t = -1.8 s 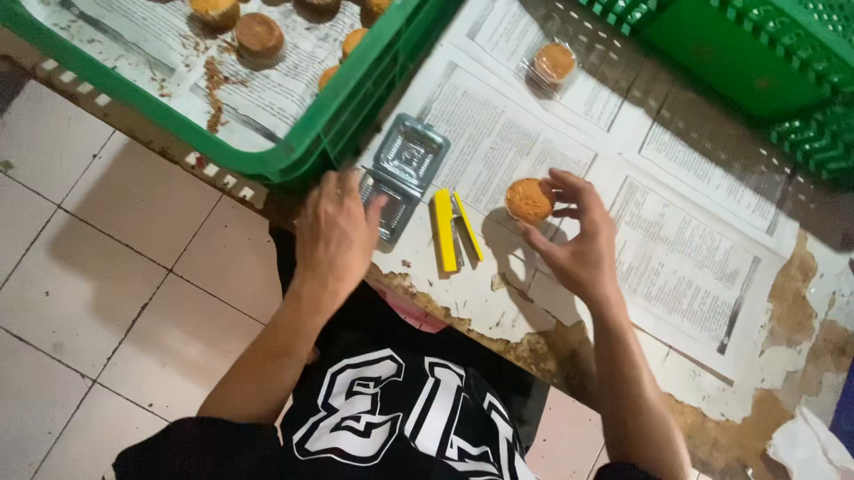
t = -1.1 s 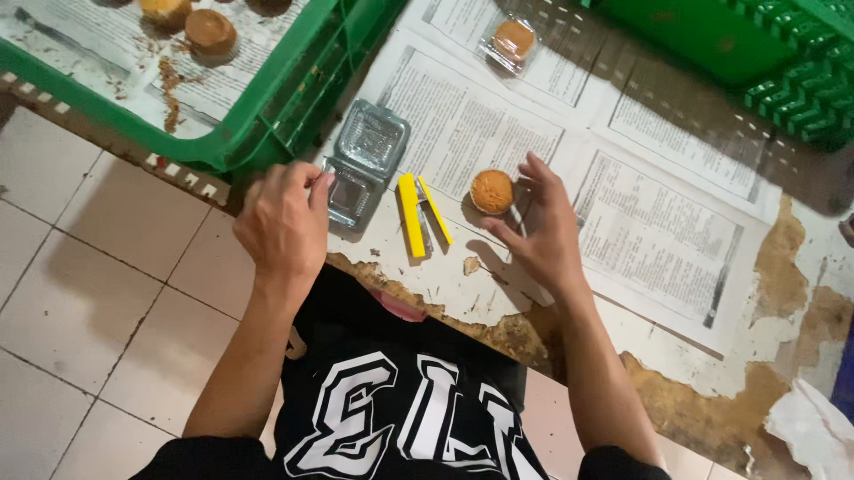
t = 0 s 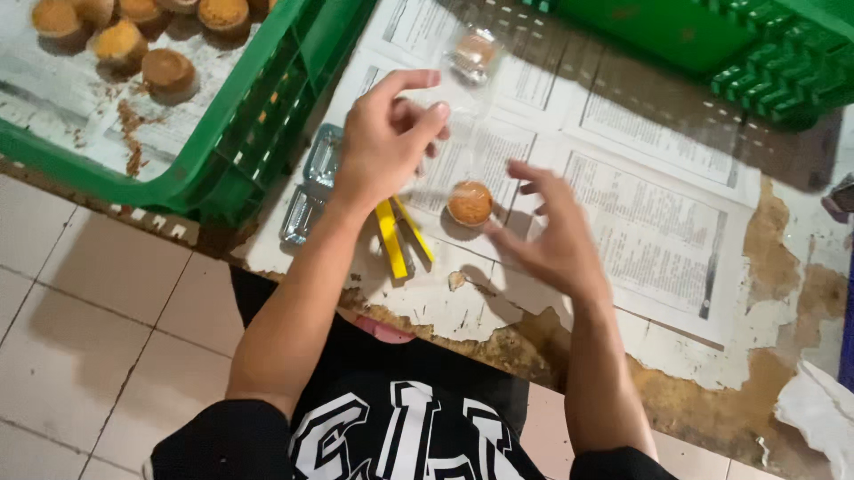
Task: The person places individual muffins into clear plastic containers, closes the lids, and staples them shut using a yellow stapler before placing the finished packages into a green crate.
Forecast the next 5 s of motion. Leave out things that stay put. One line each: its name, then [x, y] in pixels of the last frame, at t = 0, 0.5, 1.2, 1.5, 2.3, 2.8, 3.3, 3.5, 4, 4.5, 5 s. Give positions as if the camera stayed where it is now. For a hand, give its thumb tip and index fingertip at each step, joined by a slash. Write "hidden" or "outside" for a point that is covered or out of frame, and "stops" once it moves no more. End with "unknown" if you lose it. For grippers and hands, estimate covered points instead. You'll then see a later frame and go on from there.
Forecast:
muffin in paper cup: [468, 204] [504, 198] [523, 184] [532, 185] [540, 170] [545, 172] [550, 158] [548, 161] [545, 185] [534, 206] [558, 188]
clear plastic clamshell container: [454, 140] [510, 122] [524, 144] [532, 146] [545, 151] [544, 167] [552, 152] [549, 155] [547, 175] [505, 204] [526, 211]
left hand: [447, 115]/[441, 97] [501, 122]/[497, 91] [508, 137]/[512, 105] [514, 140]/[523, 109] [515, 140]/[530, 115] [514, 147]/[532, 138] [528, 170]/[532, 131] [527, 188]/[536, 129] [536, 195]/[538, 141] [525, 145]/[529, 153] [535, 185]/[546, 175]
right hand: [486, 216]/[510, 166] [497, 222]/[517, 161] [505, 212]/[549, 149] [514, 212]/[564, 146] [538, 203]/[562, 173] [542, 208]/[609, 161] [558, 186]/[586, 175] [550, 189]/[612, 149] [545, 192]/[574, 181] [513, 217]/[556, 183] [539, 195]/[589, 171]

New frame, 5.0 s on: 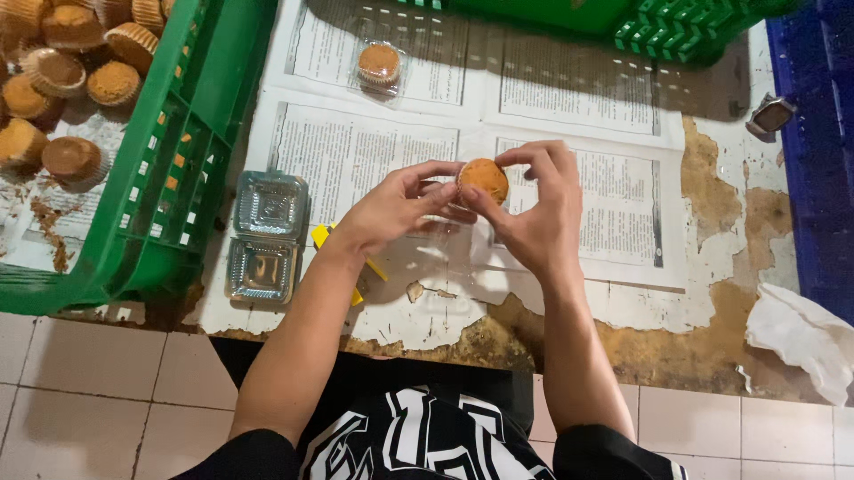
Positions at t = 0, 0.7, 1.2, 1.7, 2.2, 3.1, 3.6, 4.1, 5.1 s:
yellow stapler: [350, 264] [350, 264] [350, 264] [350, 264] [350, 264] [350, 264] [408, 203] [593, 141] [553, 170]
muffin in paper cup: [482, 183] [467, 159] [470, 182] [472, 185] [459, 195] [302, 353] [339, 292] [452, 179] [447, 183]
clear plastic clamshell container: [460, 211] [470, 168] [470, 181] [473, 183] [460, 192] [302, 352] [340, 290] [451, 176] [446, 180]
left hand: [458, 186]/[470, 172] [434, 166]/[445, 124] [453, 179]/[463, 139] [473, 180]/[471, 150] [456, 174]/[457, 169] [330, 345]/[300, 310] [360, 282]/[336, 247] [484, 175]/[462, 134] [486, 202]/[468, 154]
right hand: [465, 194]/[505, 160] [482, 194]/[495, 182] [468, 186]/[500, 154] [490, 168]/[498, 161] [476, 183]/[485, 173] [352, 256]/[365, 232] [413, 215]/[413, 196] [597, 158]/[604, 110] [540, 203]/[551, 149]

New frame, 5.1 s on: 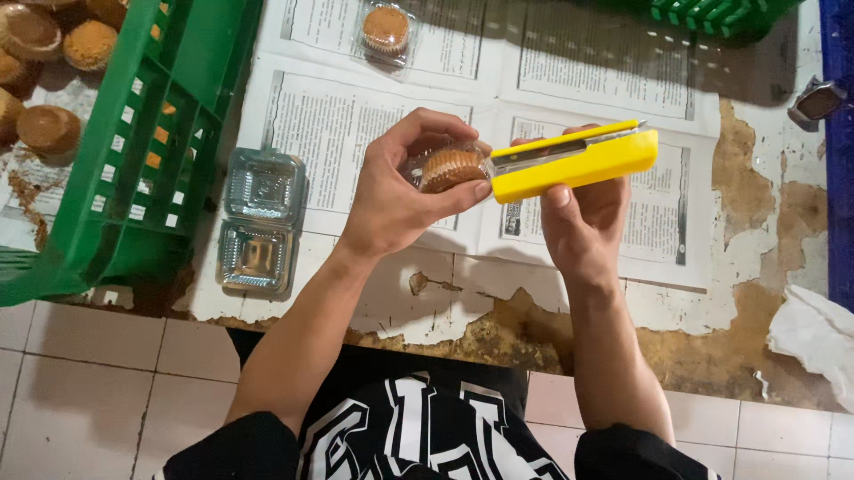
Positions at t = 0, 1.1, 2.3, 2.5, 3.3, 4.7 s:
yellow stapler: [574, 160] [571, 158] [547, 155] [546, 154] [576, 124] [465, 231]
muffin in paper cup: [451, 171] [453, 175] [444, 183] [443, 185] [449, 192] [448, 16]
clear plastic clamshell container: [450, 168] [451, 174] [443, 182] [442, 184] [450, 190] [448, 18]
left hand: [495, 194]/[477, 138] [495, 200]/[472, 146] [495, 211]/[480, 166] [494, 205]/[480, 175] [474, 197]/[468, 158] [434, 168]/[414, 137]
right hand: [556, 197]/[572, 134] [566, 188]/[571, 126] [519, 192]/[543, 151] [516, 190]/[536, 152] [588, 136]/[578, 115] [453, 20]/outside

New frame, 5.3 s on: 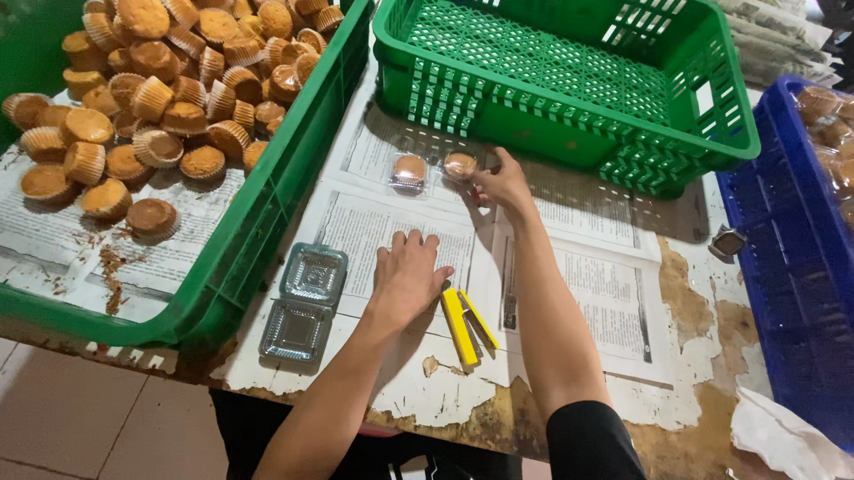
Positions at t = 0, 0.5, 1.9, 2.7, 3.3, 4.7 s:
muffin packed in clear container: [408, 172] [408, 165] [422, 152] stops
left hand: [450, 270]/[434, 246] [449, 270]/[431, 248] [284, 332]/[267, 323] [278, 341]/[272, 337] [274, 338]/[269, 340] [281, 320]/[272, 318]
right hand: [467, 174]/[486, 152] [415, 187]/[408, 139] [410, 285]/[410, 279] [233, 88]/[209, 67] [208, 123]/[198, 84] [398, 316]/[392, 267]

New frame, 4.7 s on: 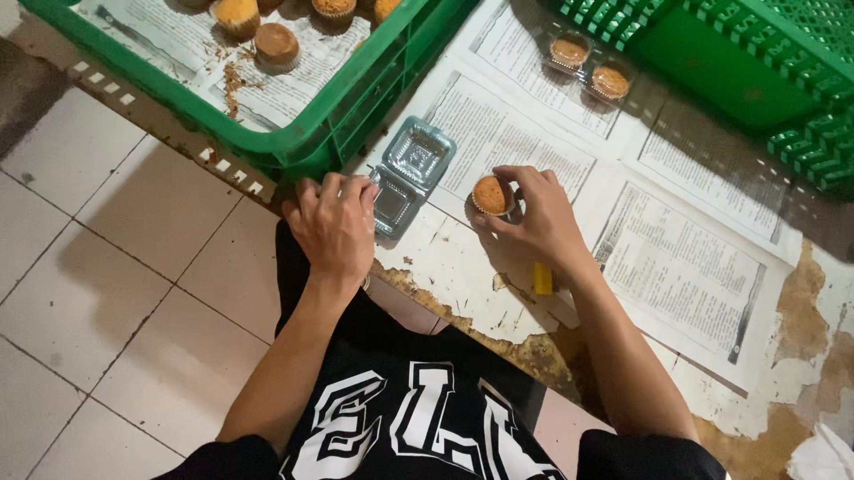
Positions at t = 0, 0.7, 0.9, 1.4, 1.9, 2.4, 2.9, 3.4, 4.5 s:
muffin in paper cup: [492, 196] [492, 194] [492, 194] [492, 194] [492, 194] [492, 194] [492, 194] [507, 193] [455, 212]
clear plastic clamshell container: [404, 176] [403, 181] [406, 176] [407, 179] [425, 159] [414, 179] [415, 239] [426, 264] [446, 259]
left hand: [373, 188]/[365, 184] [367, 188]/[362, 189] [366, 185]/[360, 188] [381, 180]/[364, 182] [403, 203]/[378, 213] [407, 204]/[395, 171] [405, 199]/[410, 192] [426, 228]/[435, 213] [428, 231]/[435, 208]
right hand: [484, 223]/[495, 171] [449, 227]/[452, 206] [419, 217]/[429, 201] [436, 185]/[434, 188] [439, 197]/[445, 204] [438, 208]/[448, 211] [492, 231]/[489, 144] [497, 231]/[495, 161] [497, 294]/[473, 221]

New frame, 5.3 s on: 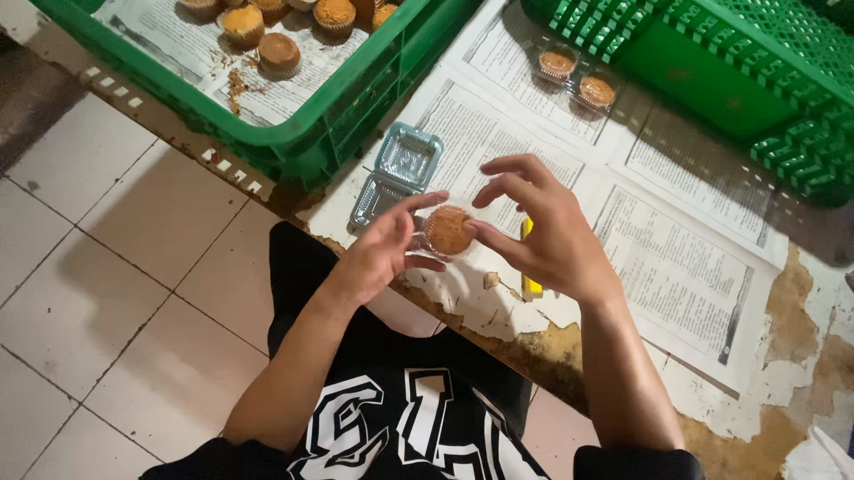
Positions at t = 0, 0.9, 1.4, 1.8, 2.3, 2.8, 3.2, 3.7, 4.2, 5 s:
yellow stapler: [532, 260] [532, 260] [532, 260] [541, 252] [575, 234] [566, 249] [557, 252] [560, 246] [554, 243] [536, 236]
muffin in paper cup: [450, 231] [439, 250] [440, 251] [434, 248] [456, 271] [464, 272] [467, 275] [477, 272] [478, 273] [468, 282]
clear plastic clamshell container: [447, 232] [439, 249] [442, 251] [438, 249] [462, 272] [464, 273] [466, 276] [476, 273] [481, 278] [472, 282]
left hand: [415, 222]/[443, 197] [451, 260]/[447, 215] [451, 257]/[446, 218] [450, 254]/[443, 216] [468, 276]/[464, 239] [480, 286]/[480, 248] [486, 293]/[488, 254] [505, 297]/[500, 250] [517, 281]/[499, 258] [493, 276]/[475, 252]
right hand: [468, 227]/[475, 210] [461, 247]/[468, 222] [467, 241]/[467, 218] [521, 249]/[556, 248] [555, 243]/[553, 209] [548, 277]/[552, 229] [542, 273]/[539, 229] [541, 266]/[540, 224] [537, 261]/[539, 225] [515, 242]/[541, 217]

